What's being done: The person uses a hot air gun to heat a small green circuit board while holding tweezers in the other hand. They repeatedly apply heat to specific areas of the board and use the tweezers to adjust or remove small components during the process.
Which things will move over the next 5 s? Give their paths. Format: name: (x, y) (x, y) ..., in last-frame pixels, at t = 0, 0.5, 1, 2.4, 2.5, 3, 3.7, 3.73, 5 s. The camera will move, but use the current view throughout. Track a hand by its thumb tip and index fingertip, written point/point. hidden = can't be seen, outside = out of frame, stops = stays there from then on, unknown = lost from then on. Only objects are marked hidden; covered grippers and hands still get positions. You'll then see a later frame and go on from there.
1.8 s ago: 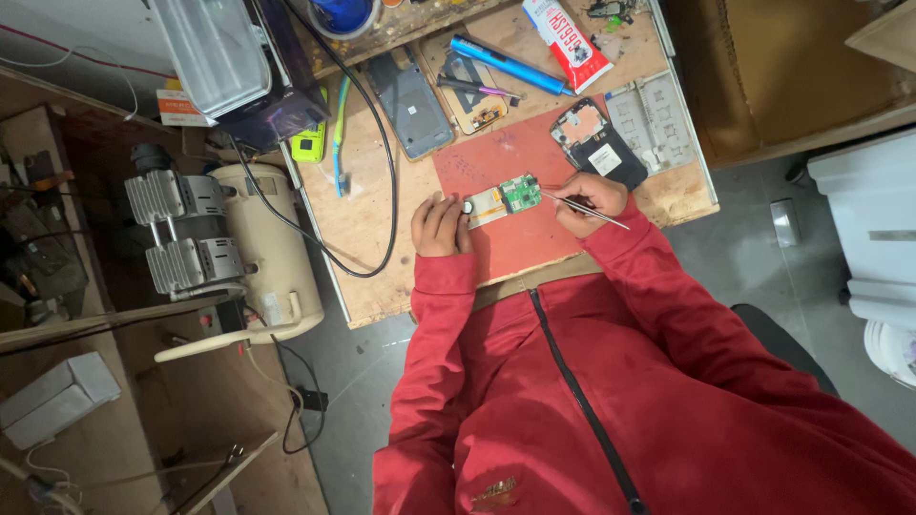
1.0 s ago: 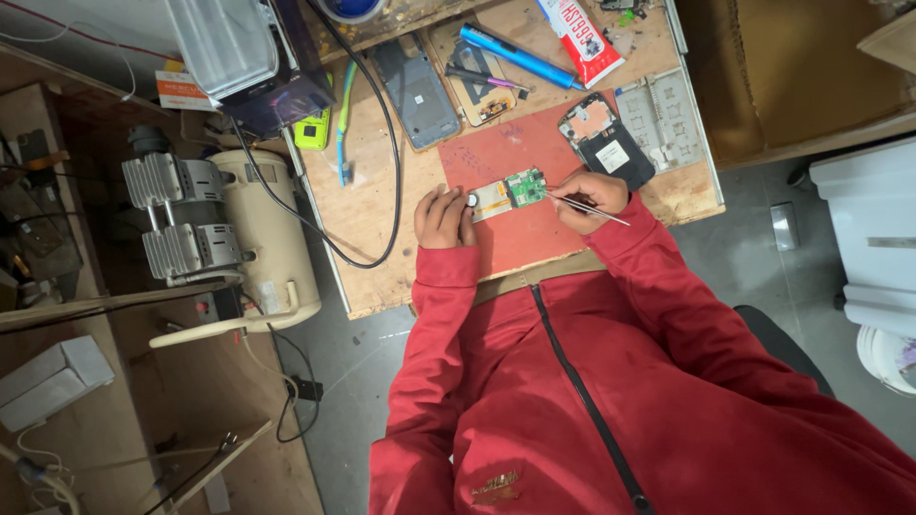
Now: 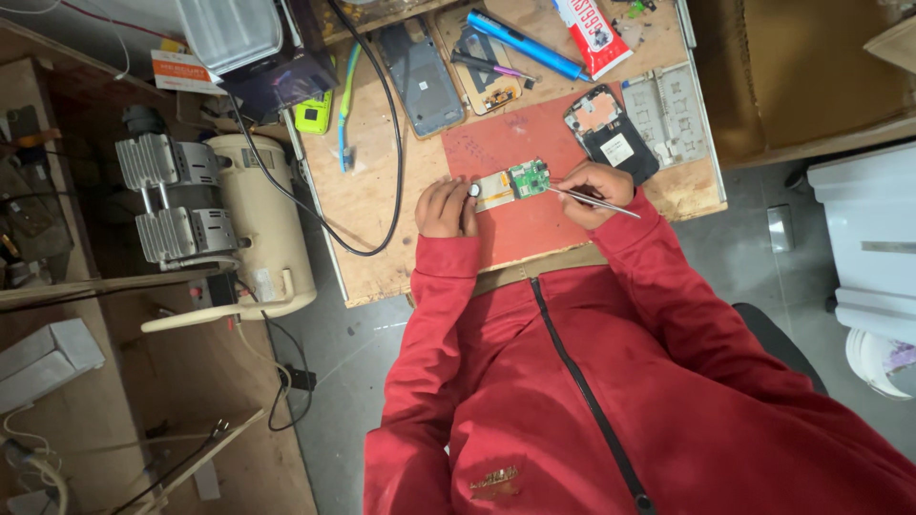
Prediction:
metal tweezers: (595, 202) (581, 207) (585, 202) (597, 203) (604, 197) (607, 188) (609, 185) (609, 182) (597, 184)
black hot air gun: hidden hidden hidden hidden hidden outside outside outside (434, 204)
left hand: (469, 199)/(467, 182) (484, 214)/(466, 182) (483, 210)/(465, 177) (422, 177)/(425, 147) (268, 103)/(265, 75) outside outside outside (420, 326)/(434, 222)
right hand: (561, 195)/(565, 188) (549, 206)/(550, 197) (553, 196)/(553, 187) (563, 196)/(561, 191) (571, 193)/(568, 186) (575, 186)/(571, 178) (575, 181)/(570, 172) (576, 180)/(570, 171) (561, 180)/(559, 174)

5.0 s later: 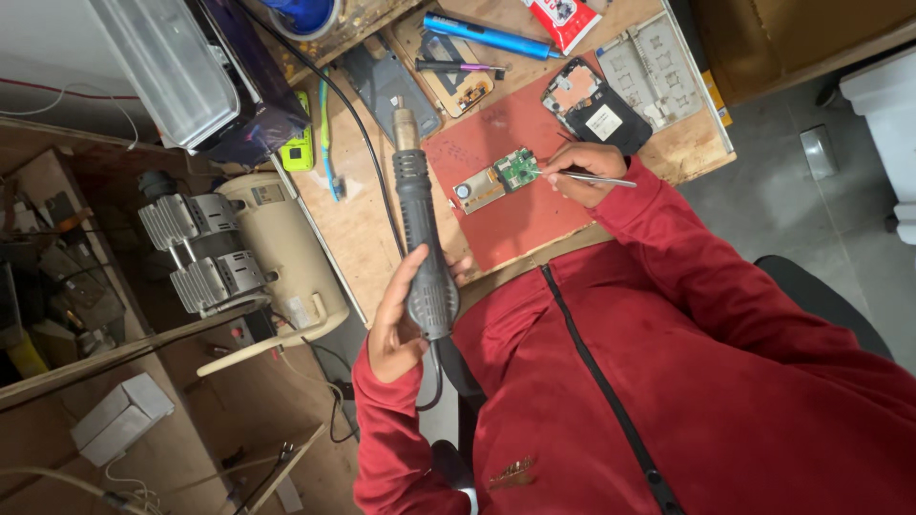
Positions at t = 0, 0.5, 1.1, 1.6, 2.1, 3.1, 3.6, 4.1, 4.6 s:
metal tweezers: (588, 177) (552, 213) (512, 228) (591, 170) (583, 181) (576, 190) stops
black hot air gun: (421, 229) (480, 242) (466, 262) (389, 241) (392, 235) (392, 228) (403, 225) stops
left hand: (425, 347)/(424, 246) (466, 350)/(480, 256) (494, 260)/(466, 233) (414, 235)/(390, 210) (410, 237)/(397, 212) (413, 229)/(399, 205) (421, 223)/(407, 201) (428, 222)/(415, 202) (422, 229)/(410, 205)
right hand: (552, 178)/(549, 173) (539, 228)/(538, 226) (505, 245)/(503, 240) (567, 173)/(557, 169) (553, 183)/(565, 177) (546, 190)/(556, 184) stops

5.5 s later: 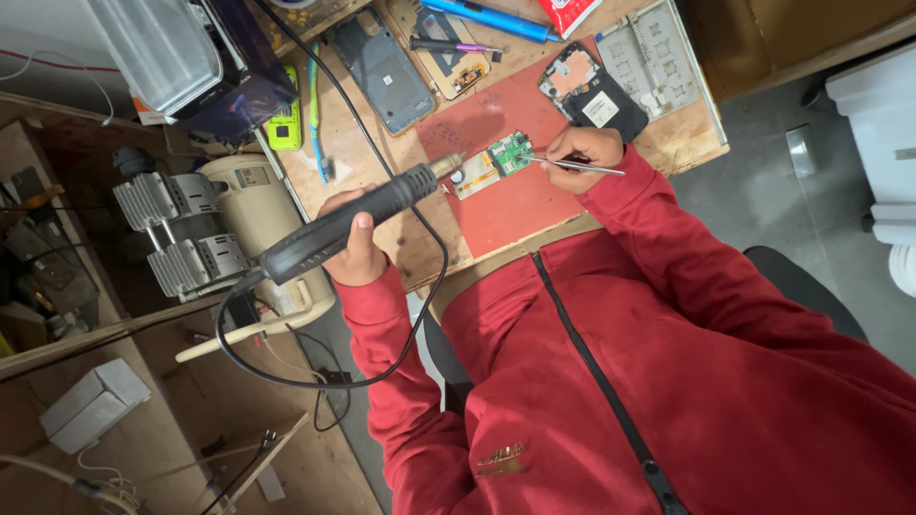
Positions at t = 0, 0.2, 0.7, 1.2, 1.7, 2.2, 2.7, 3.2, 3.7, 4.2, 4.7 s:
metal tweezers: (577, 166) (581, 165) (585, 168) (595, 170) (585, 165) stops
black hot air gun: (355, 220) (393, 217) (400, 224) (440, 195) (427, 209) (427, 213) (442, 203) (397, 213) (398, 211) (391, 213) (391, 214)
left hand: (365, 216)/(354, 192) (420, 211)/(399, 190) (428, 218)/(406, 197) (463, 200)/(446, 170) (453, 207)/(436, 185) (451, 211)/(434, 189) (466, 200)/(446, 179) (421, 206)/(404, 188) (424, 203)/(404, 184) (418, 206)/(396, 186) (418, 205)/(397, 187)
right hand: (545, 164)/(557, 159) (552, 163)/(564, 157) (556, 161)/(568, 157) (564, 162)/(574, 159) (555, 161)/(566, 155) stops

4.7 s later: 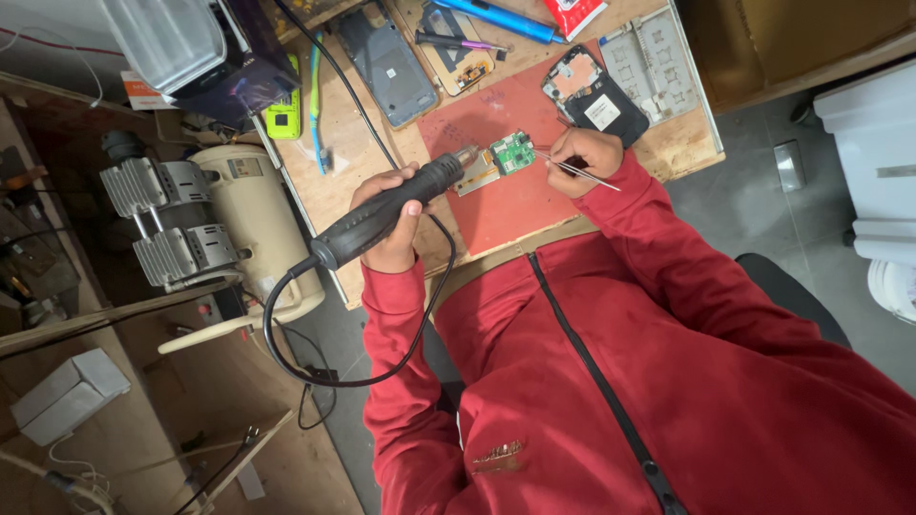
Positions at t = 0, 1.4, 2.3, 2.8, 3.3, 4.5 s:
metal tweezers: (578, 170) (578, 170) (565, 186) (567, 184) stops
left hand: (419, 202)/(398, 182) (416, 204)/(395, 182) (420, 201)/(400, 178) (421, 203)/(401, 181) (428, 204)/(408, 182) (437, 206)/(416, 185)
right hand: (552, 162)/(562, 157) (548, 162)/(561, 157) (542, 184)/(553, 173) (543, 181)/(551, 173) (546, 180)/(553, 173) (549, 178)/(558, 170)

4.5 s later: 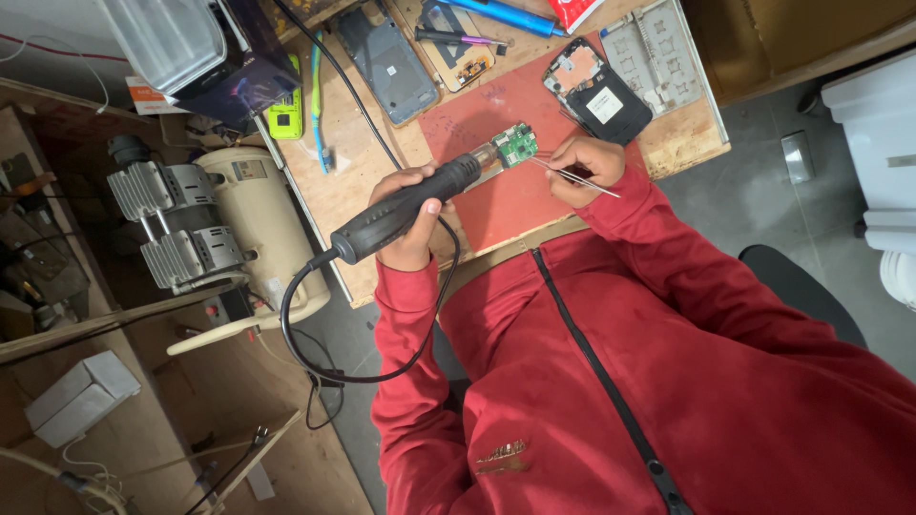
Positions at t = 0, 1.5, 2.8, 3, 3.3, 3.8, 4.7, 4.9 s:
metal tweezers: (574, 177) (577, 174) (580, 167) (583, 160) (580, 169) stops
black hot air gun: (409, 206) (410, 203) (408, 208) (407, 209) (412, 206) (429, 204) (428, 204) (421, 205)
left hand: (438, 204)/(416, 183) (439, 203)/(418, 180) (437, 205)/(415, 183) (435, 207)/(414, 183) (439, 204)/(418, 182) (457, 205)/(435, 180) stops

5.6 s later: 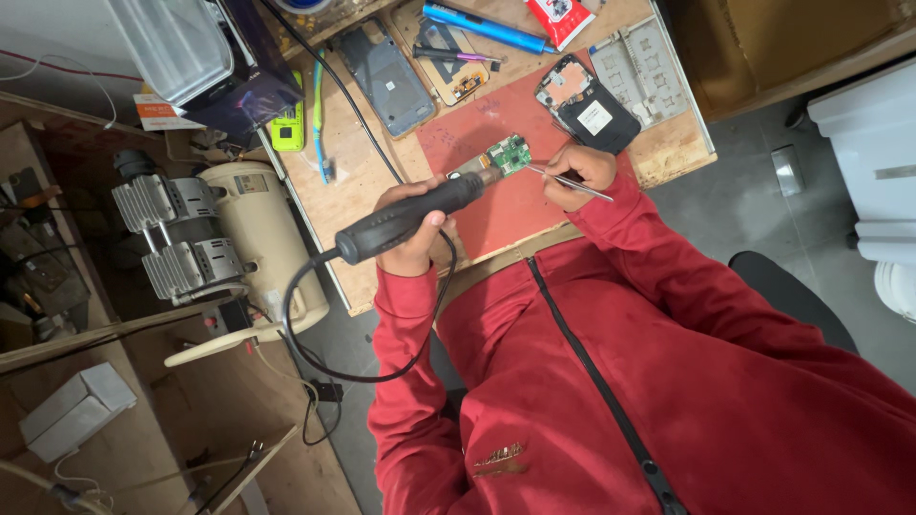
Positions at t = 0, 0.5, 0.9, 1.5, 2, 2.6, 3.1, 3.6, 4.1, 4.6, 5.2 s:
metal tweezers: (570, 183) (584, 185) (580, 180) (580, 183) (580, 179) (572, 178) (574, 171) stops
black hot air gun: (414, 216) (415, 209) (416, 213) (413, 218) (419, 215) (430, 200) (418, 202) (418, 201) (421, 196) (416, 198) (409, 208)
left hand: (443, 214)/(423, 192) (441, 210)/(425, 185) (438, 213)/(423, 192) (440, 214)/(421, 191) (446, 213)/(423, 190) (459, 195)/(437, 172) (446, 199)/(423, 174) (445, 198)/(422, 172) (452, 196)/(425, 169) (449, 196)/(420, 171) (439, 205)/(410, 179)
right hand: (548, 177)/(557, 172) (560, 178)/(566, 170) (560, 172)/(565, 166) (557, 176)/(563, 170) (556, 172)/(561, 167) (549, 173)/(554, 164) (551, 167)/(552, 152) (554, 159)/(549, 147) stops

